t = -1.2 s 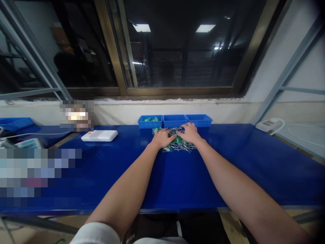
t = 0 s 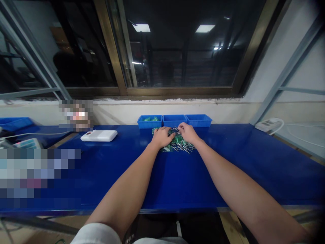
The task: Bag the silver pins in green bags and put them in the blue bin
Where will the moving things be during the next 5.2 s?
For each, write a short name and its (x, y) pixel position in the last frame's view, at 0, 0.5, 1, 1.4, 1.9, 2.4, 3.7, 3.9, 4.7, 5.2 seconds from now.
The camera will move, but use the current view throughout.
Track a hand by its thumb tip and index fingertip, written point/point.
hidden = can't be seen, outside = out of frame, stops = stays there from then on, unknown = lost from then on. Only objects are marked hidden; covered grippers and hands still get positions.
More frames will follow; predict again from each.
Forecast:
silver pin: (176, 129) (174, 128) (174, 127) (188, 121) hidden hidden hidden hidden hidden hidden
silver pin: hidden hidden hidden hidden hidden hidden (174, 128) (173, 128) (189, 120) hidden
left hand: (174, 133)/(173, 129) (170, 128)/(172, 130) (170, 127)/(172, 129) (166, 126)/(167, 123) (170, 130)/(169, 129) (173, 134)/(172, 132) (172, 130)/(174, 128) (171, 129)/(173, 129) (167, 129)/(168, 124) (172, 131)/(170, 130)
right hand: (179, 128)/(177, 130) (176, 127)/(176, 127) (179, 126)/(177, 127) (189, 123)/(189, 119) (186, 128)/(191, 118) (175, 134)/(177, 132) (177, 128)/(177, 133) (176, 128)/(176, 129) (190, 123)/(190, 119) (186, 126)/(186, 120)

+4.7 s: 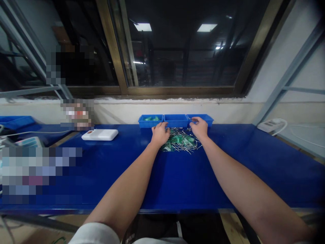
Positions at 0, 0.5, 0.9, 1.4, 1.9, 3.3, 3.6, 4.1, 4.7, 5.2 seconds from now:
left hand: (168, 128)/(169, 124) (173, 131)/(171, 129) (175, 134)/(173, 131) (174, 134)/(173, 131) (174, 129)/(175, 127) (173, 129)/(170, 126) (178, 136)/(174, 130) (179, 137)/(175, 133) (176, 131)/(176, 128) (175, 130)/(176, 130)
right hand: (192, 123)/(191, 119) (187, 126)/(187, 120) (177, 133)/(177, 132) (179, 131)/(178, 132) (176, 124)/(178, 133) (188, 120)/(190, 117) (179, 131)/(179, 129) (178, 133)/(177, 133) (177, 127)/(178, 127) (177, 124)/(180, 127)

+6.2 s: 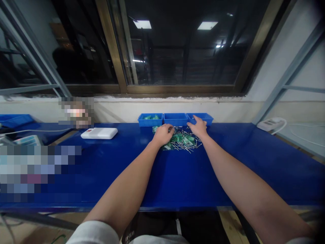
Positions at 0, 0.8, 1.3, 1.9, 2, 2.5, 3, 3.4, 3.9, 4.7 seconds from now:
right hand: (189, 122)/(193, 116) (186, 125)/(187, 118) (178, 132)/(179, 129) (177, 133)/(177, 134) (178, 132)/(177, 134) (179, 122)/(179, 123) (180, 124)/(181, 126) stops

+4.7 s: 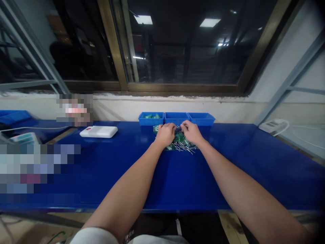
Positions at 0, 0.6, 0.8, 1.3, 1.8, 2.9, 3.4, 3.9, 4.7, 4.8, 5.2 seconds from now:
silver pin: (178, 127) (178, 127) (178, 127) (179, 127) (186, 121) hidden hidden hidden hidden hidden hidden
left hand: (175, 128)/(176, 129) (175, 128)/(176, 129) (175, 128)/(176, 129) (175, 127)/(177, 128) (172, 128)/(174, 123) (179, 133)/(173, 130) (179, 134)/(174, 130) (177, 132)/(175, 125) (176, 128)/(177, 128) stops
right hand: (181, 126)/(181, 128) (182, 125)/(181, 127) (182, 124)/(181, 127) (181, 122)/(182, 129) (190, 121)/(188, 122) (178, 132)/(178, 132) (180, 132)/(179, 133) (181, 126)/(179, 127) (177, 127)/(179, 125) (177, 127)/(180, 126) (180, 126)/(180, 129)

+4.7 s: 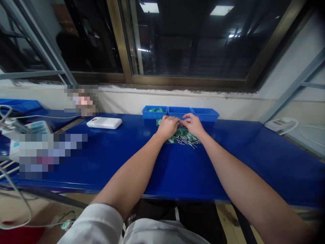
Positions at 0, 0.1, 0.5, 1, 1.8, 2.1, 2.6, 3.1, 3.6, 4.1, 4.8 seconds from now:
silver pin: hidden hidden hidden hidden hidden hidden hidden (181, 121) (181, 120) (179, 120) (194, 115)
left hand: (178, 122)/(180, 122) (178, 122)/(179, 123) (178, 121)/(179, 121) (177, 121)/(179, 121) (170, 121)/(168, 116) (177, 125)/(172, 120) (178, 127)/(173, 122) (179, 123)/(179, 117) (178, 120)/(179, 120) (174, 120)/(176, 120) (174, 122)/(173, 118)
right hand: (180, 121)/(182, 119) (180, 121)/(182, 120) (183, 120)/(183, 123) (185, 119)/(184, 119) (200, 112)/(203, 109) (185, 124)/(187, 121) (183, 126)/(183, 129) (184, 117)/(186, 125) (185, 114)/(185, 125) (183, 117)/(182, 119) (195, 117)/(194, 113)

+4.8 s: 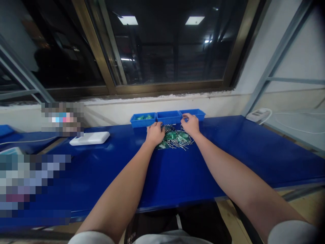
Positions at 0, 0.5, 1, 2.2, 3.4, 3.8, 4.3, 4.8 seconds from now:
small green plastic bag: hidden hidden (172, 130) (171, 128) (167, 122) (147, 119) stops
left hand: (164, 127)/(163, 123) (166, 128)/(164, 126) (167, 130)/(165, 129) (167, 128)/(167, 127) (164, 124)/(163, 121) (153, 119)/(143, 112) (158, 126)/(156, 122) (167, 133)/(167, 132)
right hand: (183, 119)/(182, 116) (182, 123)/(184, 113) (171, 130)/(171, 131) (168, 134)/(169, 127) (172, 124)/(173, 122) (173, 125)/(173, 123) (168, 136)/(169, 127) (170, 133)/(169, 132)

